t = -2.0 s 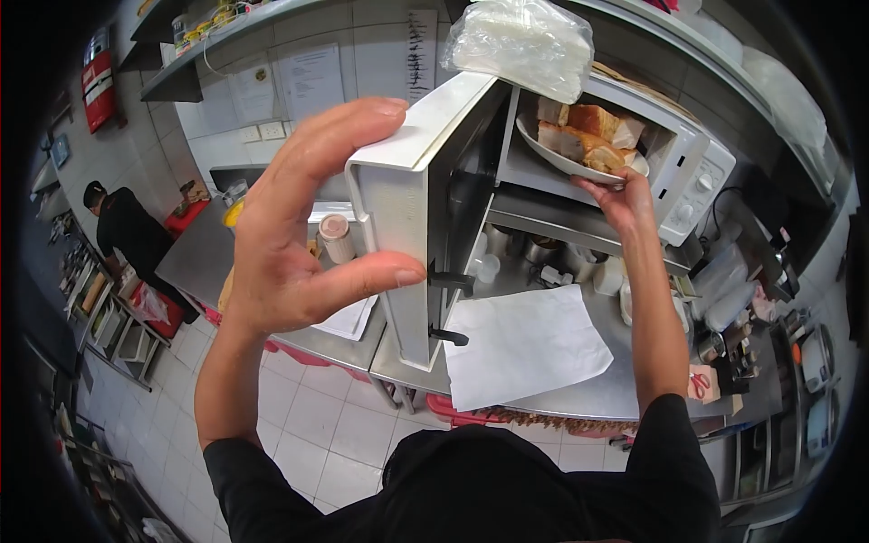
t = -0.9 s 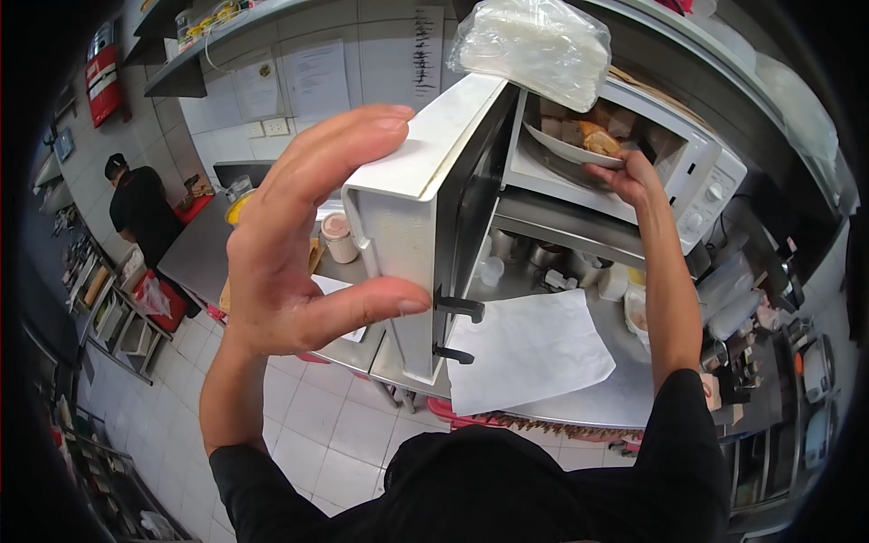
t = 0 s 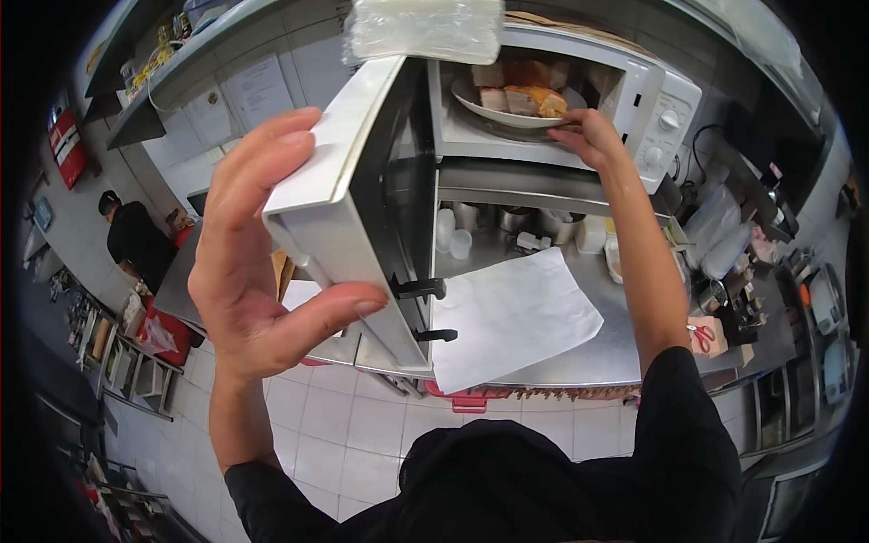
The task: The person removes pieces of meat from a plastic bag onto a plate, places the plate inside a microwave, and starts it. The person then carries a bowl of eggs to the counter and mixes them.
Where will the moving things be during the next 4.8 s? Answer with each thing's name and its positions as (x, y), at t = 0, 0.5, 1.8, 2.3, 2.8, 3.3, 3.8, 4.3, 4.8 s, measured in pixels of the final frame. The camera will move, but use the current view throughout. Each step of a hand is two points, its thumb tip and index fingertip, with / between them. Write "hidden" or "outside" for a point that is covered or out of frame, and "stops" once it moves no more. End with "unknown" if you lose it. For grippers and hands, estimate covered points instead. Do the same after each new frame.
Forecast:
white plate of meat pieces: (513, 99) (668, 122) hidden hidden hidden hidden hidden hidden hidden
white microwave door: (380, 204) (496, 174) (514, 106) stops
clear plastic pack of white sheets: (424, 27) (424, 27) outside outside outside outside hidden hidden hidden
left hand: (376, 305)/(309, 138) (633, 222)/(644, 108) (498, 8)/outside (509, 9)/(474, 6) (572, 40)/(551, 28) (582, 33)/(548, 22) (476, 220)/(464, 209) (307, 480)/(305, 490) (278, 528)/(269, 526)
right hand: (568, 115)/(563, 116) (614, 200)/(602, 192) (658, 177)/(658, 182) (647, 160)/(651, 171) (653, 153)/(643, 168) (653, 152)/(634, 154) (628, 225)/(618, 227) (393, 392)/(386, 386) (450, 428)/(453, 428)

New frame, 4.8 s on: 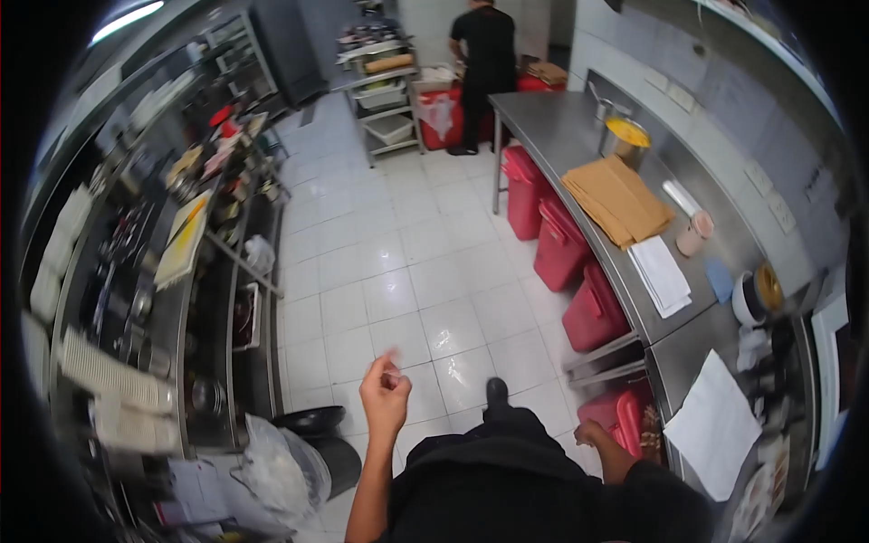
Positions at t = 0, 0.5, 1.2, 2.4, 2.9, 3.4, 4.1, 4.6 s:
steel pot of cracked eggs: (625, 140) (625, 140) (625, 140) (625, 140) (598, 172) (581, 165) (466, 94) (295, 155)
left hand: (409, 375)/(403, 364) (371, 262)/(372, 266) (368, 170)/(367, 173) (509, 113)/(512, 118) (567, 132)/(568, 134) (545, 132)/(544, 131) (409, 84)/(408, 84) (276, 163)/(273, 167)
right hand: (575, 438)/(575, 440) (529, 288)/(533, 296) (484, 184)/(482, 183) (594, 134)/(592, 138) (612, 149)/(610, 151) (595, 145)/(594, 146) (475, 68)/(472, 72) (303, 131)/(302, 136)

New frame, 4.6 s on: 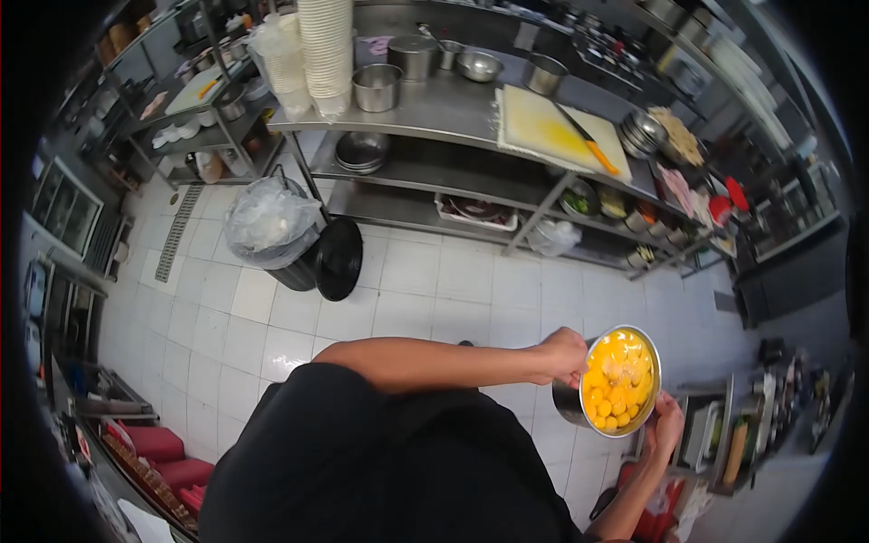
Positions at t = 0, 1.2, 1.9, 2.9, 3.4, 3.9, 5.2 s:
steel pot of cracked eggs: (615, 381) (468, 96) stops
large empty steel pot: (411, 57) (411, 57) (411, 57) (410, 63) (409, 13) (586, 74) (689, 179)
left hand: (586, 368)/(584, 360) (444, 103)/(439, 101) (429, 99)/(435, 102) (382, 52)/(379, 70) (377, 17)/(388, 19) (509, 50)/(516, 67) (595, 143)/(595, 152)
right hand: (659, 394)/(654, 388) (495, 80)/(492, 81) (465, 41)/(470, 43) (429, 46)/(432, 58) outside (618, 83)/(616, 80) (687, 186)/(689, 186)

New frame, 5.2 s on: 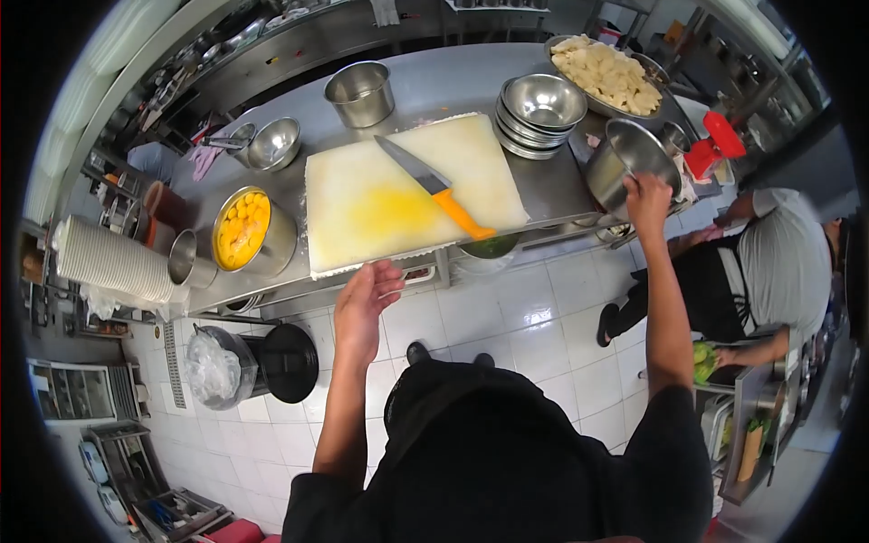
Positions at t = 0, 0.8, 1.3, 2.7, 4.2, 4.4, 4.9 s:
large empty steel pot: (631, 166) (617, 152) stops
metal mixing utensil: hidden hidden hidden (230, 136) (256, 204) (254, 211) (250, 213)
left hand: (364, 267)/(387, 262) (240, 281)/(260, 276) (186, 286)/(203, 277) (205, 277)/(211, 276) (228, 258)/(225, 257) stops
right hand: (628, 180)/(633, 178) (560, 148)/(558, 133) (358, 90)/(358, 82) (242, 132)/(240, 128) (264, 206)/(263, 204) (258, 206)/(258, 206) (253, 206)/(252, 203)

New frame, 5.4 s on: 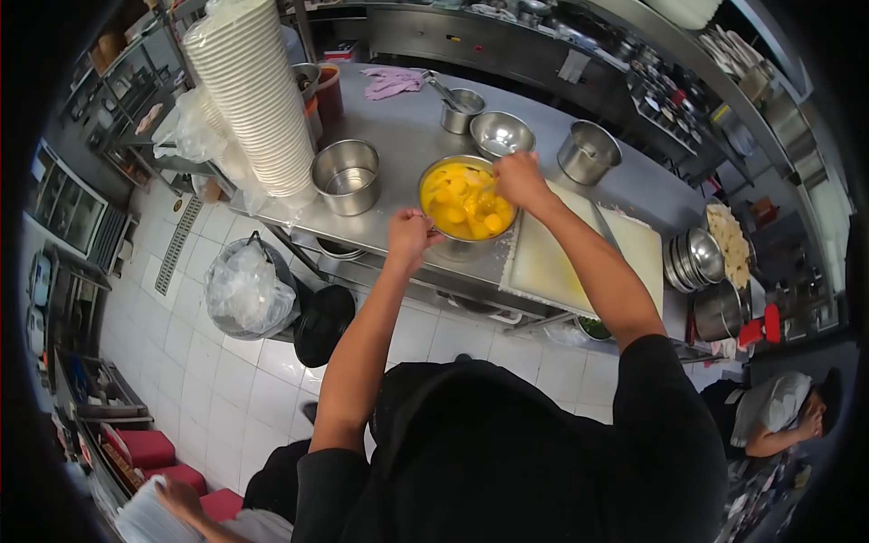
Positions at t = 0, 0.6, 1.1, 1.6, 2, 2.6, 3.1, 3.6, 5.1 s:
metal mixing utensil: (483, 178) (474, 205) (476, 199) (487, 196) (478, 206) (490, 189) (482, 201) stops
right hand: (499, 190)/(498, 186) (491, 208)/(492, 206) (495, 212)/(490, 211) (499, 197)/(496, 194) (493, 215)/(489, 213) (502, 198)/(497, 196) (497, 201)/(492, 198) (501, 206)/(495, 203) (494, 210)/(492, 210)

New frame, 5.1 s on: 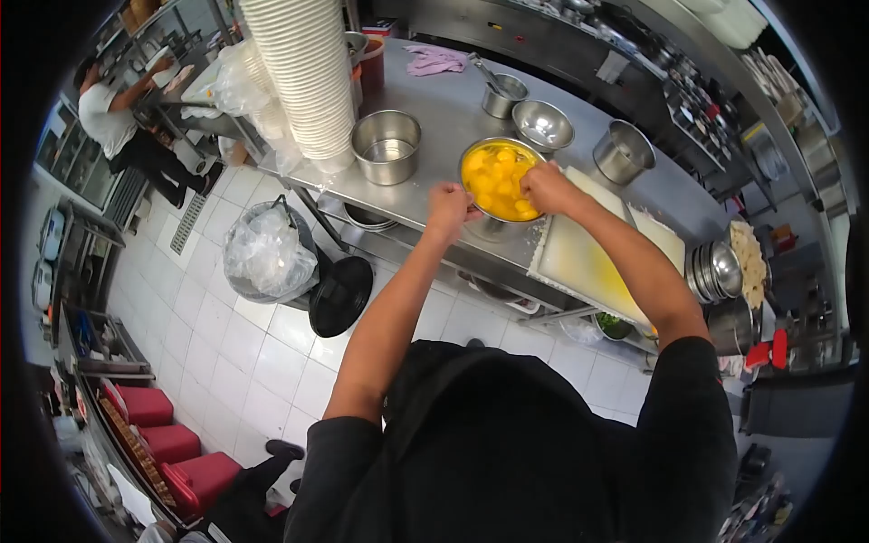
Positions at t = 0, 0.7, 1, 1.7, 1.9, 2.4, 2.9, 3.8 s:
metal mixing utensil: (517, 187) (519, 187) (529, 180) (526, 185) (521, 189) (524, 191) (532, 170) (530, 180)
right hand: (532, 195)/(530, 195) (539, 190)/(535, 188) (541, 174)/(536, 172) (535, 180)/(530, 179) (531, 185)/(525, 184) (532, 184)/(531, 183) (538, 169)/(537, 168) (542, 176)/(538, 175)

